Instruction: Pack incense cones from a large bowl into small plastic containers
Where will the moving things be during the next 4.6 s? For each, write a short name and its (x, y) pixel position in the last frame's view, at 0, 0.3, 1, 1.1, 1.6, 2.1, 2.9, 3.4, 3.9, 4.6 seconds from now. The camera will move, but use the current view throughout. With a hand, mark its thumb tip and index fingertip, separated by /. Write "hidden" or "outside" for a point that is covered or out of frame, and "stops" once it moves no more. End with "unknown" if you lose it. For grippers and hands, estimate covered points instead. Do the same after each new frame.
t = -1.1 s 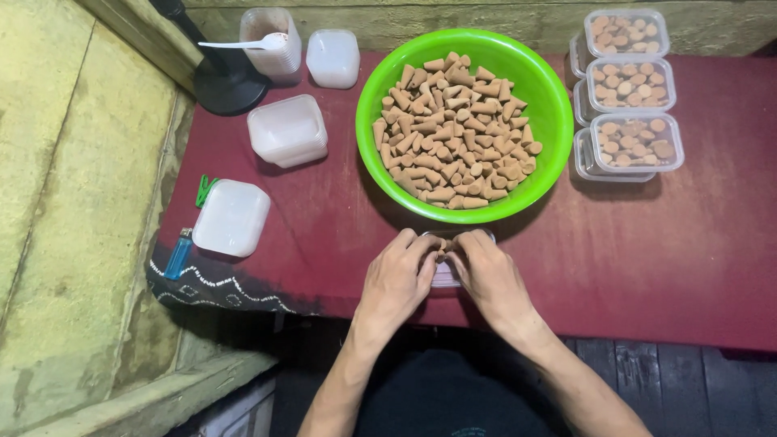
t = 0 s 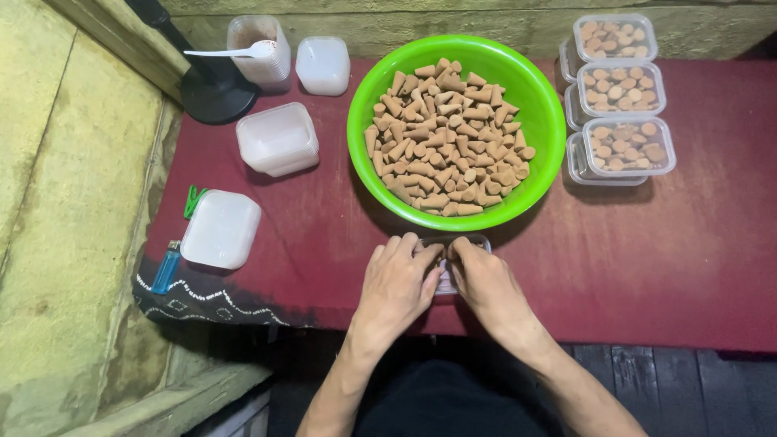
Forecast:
left hand: (439, 272)/(441, 252) (440, 274)/(440, 245) (440, 307)/(434, 236) (439, 309)/(436, 236) (429, 280)/(433, 235) (424, 267)/(436, 238) (425, 266)/(444, 255) (426, 265)/(441, 260) (428, 267)/(442, 257) (432, 266)/(448, 256)
right hand: (456, 264)/(452, 259) (461, 266)/(456, 264) (449, 274)/(452, 268) (448, 276)/(452, 269) (448, 275)/(451, 268) (445, 274)/(449, 272) (466, 260)/(468, 256) (453, 274)/(452, 271) (448, 272)/(459, 263) (445, 276)/(456, 275)

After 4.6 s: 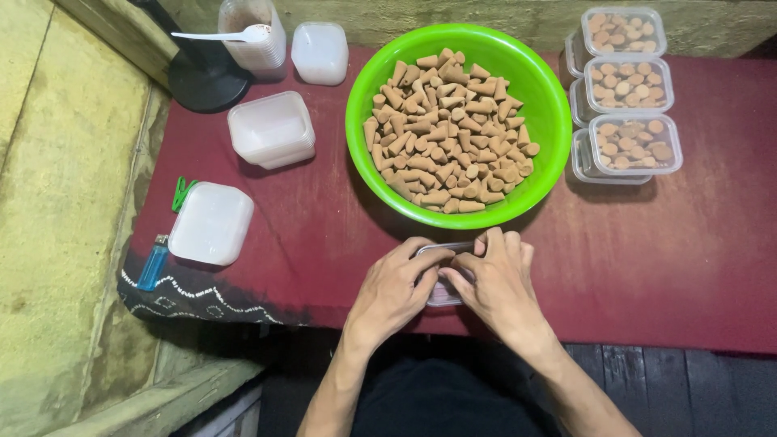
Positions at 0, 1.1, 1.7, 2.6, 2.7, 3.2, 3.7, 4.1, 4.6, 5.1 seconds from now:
brown incense cone: hidden hidden (466, 189) (433, 294) (428, 292) (428, 292) (428, 292) (428, 292) hidden hidden
left hand: (435, 264)/(451, 254) (441, 270)/(453, 255) (431, 262)/(452, 252) (422, 269)/(452, 251) (422, 270)/(452, 252) (423, 270)/(450, 252) (420, 270)/(442, 237) (422, 278)/(449, 253) (428, 270)/(449, 251) (435, 271)/(448, 258)
right hand: (446, 274)/(457, 273) (506, 207)/(503, 194) (479, 190)/(467, 185) (441, 294)/(421, 288) (440, 293)/(432, 280) (440, 287)/(435, 278) (449, 285)/(444, 275) (458, 277)/(466, 281) (454, 263)/(457, 268) (456, 258)/(461, 266)

